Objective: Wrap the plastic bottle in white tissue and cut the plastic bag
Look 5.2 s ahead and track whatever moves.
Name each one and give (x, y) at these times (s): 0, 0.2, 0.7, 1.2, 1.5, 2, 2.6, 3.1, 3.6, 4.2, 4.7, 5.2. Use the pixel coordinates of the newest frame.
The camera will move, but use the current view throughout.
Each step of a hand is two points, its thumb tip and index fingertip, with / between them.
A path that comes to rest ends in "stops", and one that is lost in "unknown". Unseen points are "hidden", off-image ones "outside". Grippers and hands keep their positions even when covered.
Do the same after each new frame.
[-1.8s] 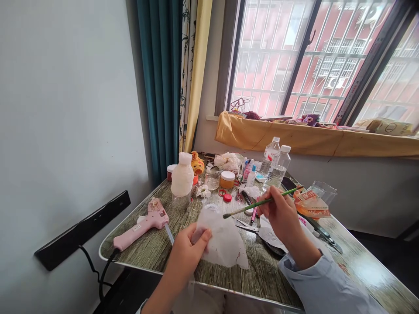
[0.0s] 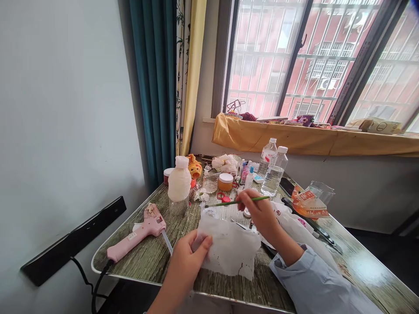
green paintbrush: (238, 202) (263, 208) (265, 224) (264, 223) (269, 216) (273, 217) (269, 214) (268, 213) (240, 192) (253, 191) (267, 203) (268, 203)
white tissue sheet: (228, 247) (223, 242) (218, 235) (217, 236) (215, 236) stops
left hand: (211, 234)/(208, 248) (210, 232)/(208, 244) (206, 226)/(205, 236) (206, 226)/(206, 234) (206, 226)/(205, 233) (206, 227)/(204, 236) (206, 228)/(204, 232) (205, 228)/(204, 236) (209, 231)/(207, 244) (207, 228)/(206, 238) (206, 227)/(205, 228) (207, 228)/(207, 229)
right hand: (242, 192)/(240, 204) (277, 194)/(268, 209) (277, 212)/(270, 228) (277, 211)/(270, 226) (283, 202)/(275, 216) (290, 202)/(283, 217) (286, 195)/(280, 209) (291, 194)/(282, 209) (243, 180)/(242, 192) (258, 178)/(253, 192) (282, 181)/(276, 199) (282, 181)/(276, 198)

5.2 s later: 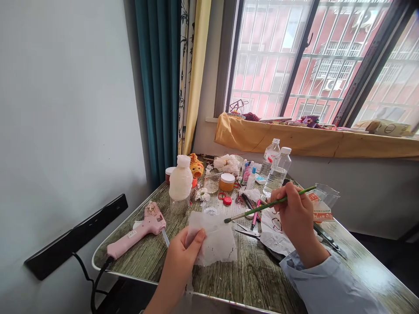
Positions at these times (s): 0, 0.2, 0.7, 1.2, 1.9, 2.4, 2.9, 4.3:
green paintbrush: (270, 204) (261, 208) (267, 207) (263, 208) (257, 211) (254, 214) (253, 214) (259, 211)
left hand: (207, 229)/(207, 230) (206, 229)/(206, 231) (207, 229)/(206, 231) (208, 228)/(206, 236) (207, 229)/(205, 243) (208, 228)/(209, 238) (208, 228)/(206, 239) (207, 228)/(207, 236)
right hand: (285, 183)/(278, 200) (277, 185)/(272, 202) (284, 182)/(279, 199) (279, 186)/(274, 204) (271, 190)/(265, 206) (267, 194)/(261, 211) (267, 194)/(262, 210) (274, 191)/(267, 208)

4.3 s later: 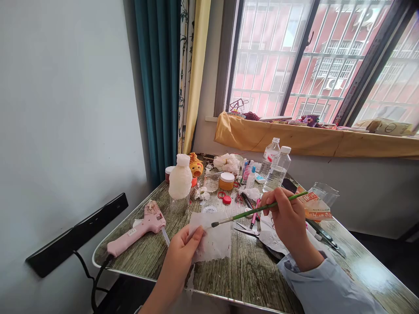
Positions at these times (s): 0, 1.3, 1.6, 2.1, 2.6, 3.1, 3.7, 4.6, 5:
green paintbrush: (259, 209) (264, 207) (270, 202) (275, 202) (276, 203) (280, 207) (277, 204) (266, 205) (261, 210)
white tissue sheet: (211, 236) (231, 223) (233, 219) (235, 215) (246, 217) (248, 224) (244, 219) (247, 226) (243, 232)
left hand: (207, 226)/(207, 234) (220, 207)/(220, 211) (225, 207)/(224, 210) (212, 204)/(206, 195) (235, 216)/(235, 204) (239, 216)/(236, 212) (243, 217)/(233, 208) (245, 199)/(242, 199) (243, 198)/(242, 202)
right hand: (273, 189)/(266, 206) (244, 209)/(246, 214) (250, 206)/(251, 211) (252, 203)/(253, 208) (252, 205)/(252, 210) (255, 208)/(257, 213) (251, 206)/(249, 206) (249, 204)/(246, 206) (247, 203)/(242, 207)

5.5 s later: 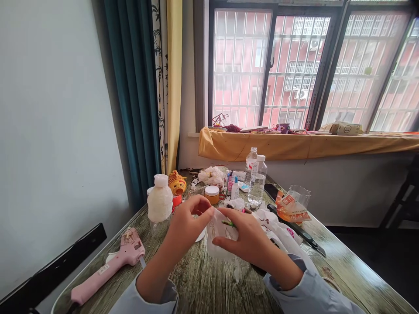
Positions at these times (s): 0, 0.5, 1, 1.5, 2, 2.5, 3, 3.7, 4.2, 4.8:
green paintbrush: (230, 224) (226, 228) (235, 221) (240, 212) (244, 208) (238, 214) (231, 222) (229, 229) (229, 230) (232, 225)
white tissue sheet: (217, 235) (216, 222) (221, 220) (228, 214) (230, 211) (225, 213) (223, 222) (217, 234) (216, 236) (219, 230)
left hand: (214, 208)/(211, 210) (212, 206)/(208, 209) (212, 212)/(209, 213) (219, 216)/(216, 211) (219, 213)/(214, 217) (223, 221)/(221, 206) (224, 220)/(221, 219) (224, 222)/(218, 223) (225, 225)/(218, 226) (224, 219)/(220, 222)
right hand: (214, 237)/(212, 213) (228, 232)/(209, 211) (223, 223)/(214, 216) (228, 217)/(229, 224) (227, 214)/(227, 218) (227, 215)/(229, 224) (222, 224)/(230, 232) (226, 227)/(226, 230) (228, 227)/(225, 233) (229, 224)/(227, 229)

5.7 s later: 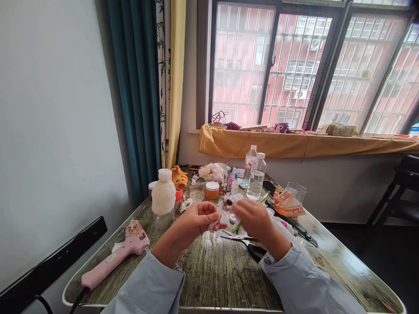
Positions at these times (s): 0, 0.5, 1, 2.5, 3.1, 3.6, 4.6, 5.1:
green paintbrush: (249, 215) (262, 210) (233, 210) (237, 203) stops
white tissue sheet: (213, 229) (216, 211) (225, 213) (226, 218) (220, 229) stops
small white tissue scrap: hidden hidden (212, 207) (216, 204) (218, 204) stops
left hand: (223, 213)/(216, 216) (214, 200)/(209, 202) (212, 200)/(210, 199) (211, 199)/(211, 197) (217, 201)/(217, 199) (222, 208)/(220, 201) (222, 206)/(219, 207) (216, 202)/(214, 203)
right hand: (235, 209)/(230, 215) (228, 212)/(229, 210) (240, 227)/(227, 199) (233, 202)/(231, 206) (223, 206)/(221, 205) (224, 206)/(225, 209) stops

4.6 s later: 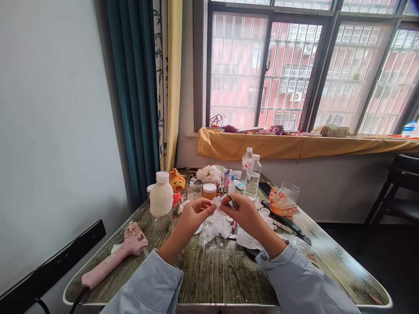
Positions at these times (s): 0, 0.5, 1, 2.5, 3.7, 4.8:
left hand: (218, 206)/(215, 208) (211, 202)/(210, 204) (214, 204)/(213, 204) (218, 208)/(212, 205) (218, 207)/(213, 198) (218, 205)/(218, 209)

